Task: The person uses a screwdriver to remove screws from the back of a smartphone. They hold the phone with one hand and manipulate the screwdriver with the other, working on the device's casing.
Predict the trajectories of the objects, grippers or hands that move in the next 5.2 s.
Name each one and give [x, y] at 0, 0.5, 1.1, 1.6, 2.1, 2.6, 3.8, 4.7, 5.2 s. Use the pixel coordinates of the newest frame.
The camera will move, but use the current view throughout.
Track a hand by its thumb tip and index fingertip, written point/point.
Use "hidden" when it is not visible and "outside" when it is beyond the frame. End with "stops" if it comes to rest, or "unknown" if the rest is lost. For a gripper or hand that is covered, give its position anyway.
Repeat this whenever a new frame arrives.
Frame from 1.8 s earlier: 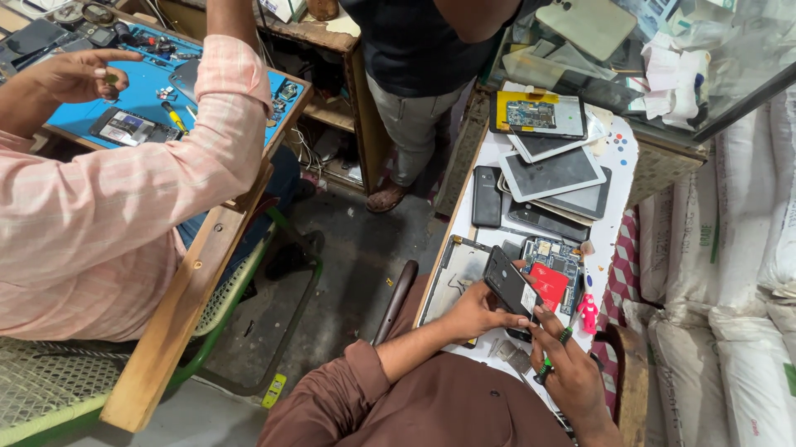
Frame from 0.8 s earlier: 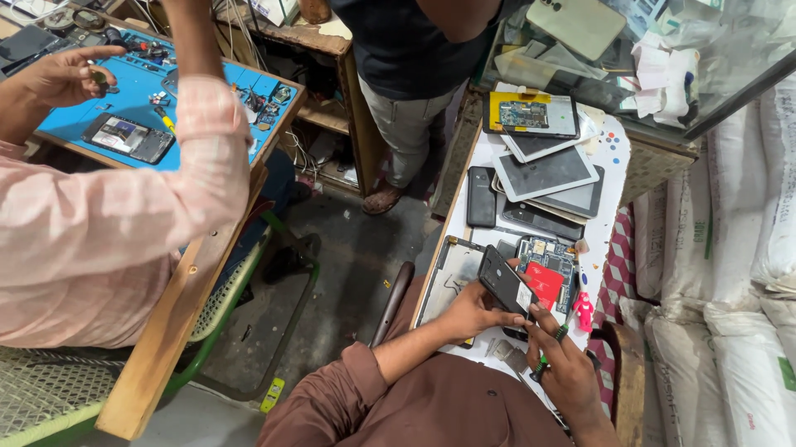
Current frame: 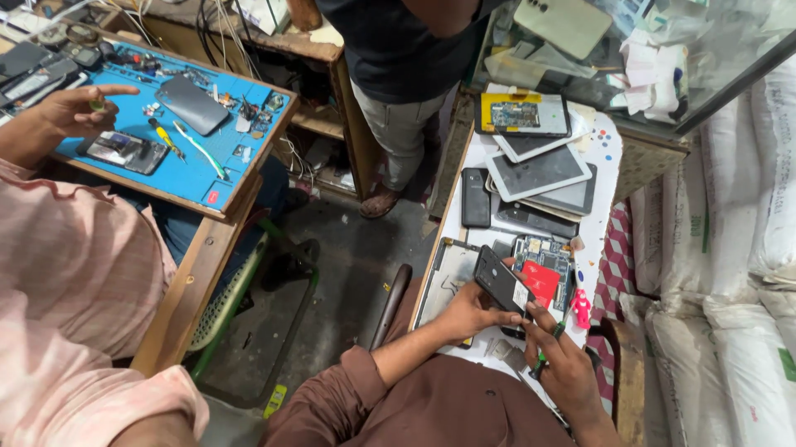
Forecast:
black smartphone with white label: [504, 283] [504, 282] [500, 281] [502, 284] [504, 279] [503, 276] [530, 292] [524, 294] [542, 295]
green and black screwdriver: [547, 348] [548, 347] [557, 342] [556, 344] [555, 338] [560, 338] [585, 333] [582, 336] [602, 335]
left hand: [516, 320]/[514, 261] [518, 319]/[515, 261] [515, 321]/[512, 261] [512, 321]/[511, 263] [515, 317]/[513, 262] [518, 311]/[513, 257] [467, 428]/[499, 369] unknown
right hand: [530, 341]/[527, 317] [529, 339]/[526, 319] [530, 336]/[537, 317] [527, 337]/[534, 317] [527, 334]/[532, 313] [532, 326]/[540, 303] [541, 336]/[560, 311] [538, 342]/[557, 318] [560, 336]/[571, 308]

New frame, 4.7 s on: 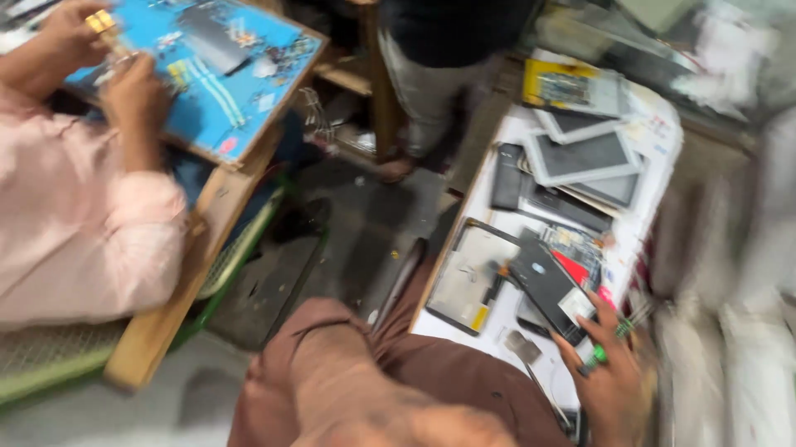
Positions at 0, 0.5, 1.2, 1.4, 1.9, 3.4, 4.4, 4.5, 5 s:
black smartphone with white label: [551, 291] [565, 291] [553, 287] [554, 286] [548, 286] [526, 293] [514, 276] stops
green and black screwdriver: [606, 345] [621, 343] [605, 343] [605, 344] [597, 343] [572, 341] [565, 333] [566, 332] [581, 340]
right hand: [556, 342]/[583, 322] [575, 335]/[594, 311] [556, 336]/[579, 319] [554, 333]/[578, 315] [546, 330]/[569, 314] [537, 328]/[544, 313] [556, 320]/[555, 297] [548, 329]/[554, 298] [553, 319]/[570, 305]

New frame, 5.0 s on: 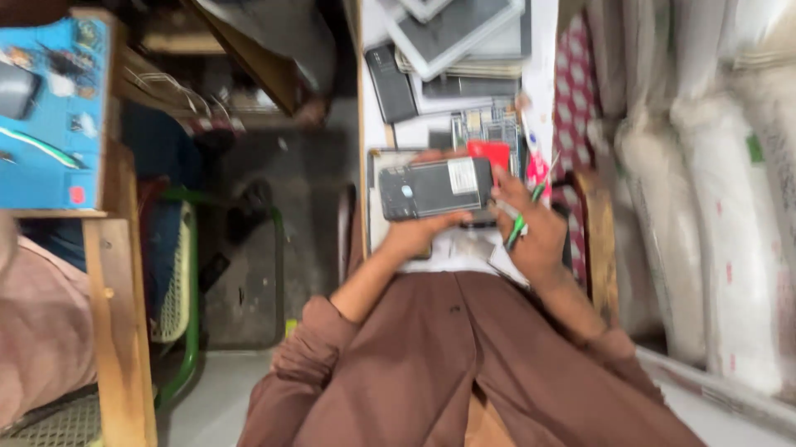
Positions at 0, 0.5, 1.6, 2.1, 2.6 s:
black smartphone with white label: [435, 187] [438, 192] [433, 183] [438, 188] [459, 208]
green and black screwdriver: [525, 215] [538, 198] [525, 208] [552, 196] [548, 187]
left hand: [469, 219]/[441, 159] [482, 214]/[447, 156] [476, 206]/[442, 148] [476, 214]/[449, 156] [488, 219]/[470, 186]
right hand: [492, 209]/[498, 187] [500, 196]/[510, 164] [490, 204]/[497, 181] [503, 195]/[518, 172] [499, 182]/[517, 167]

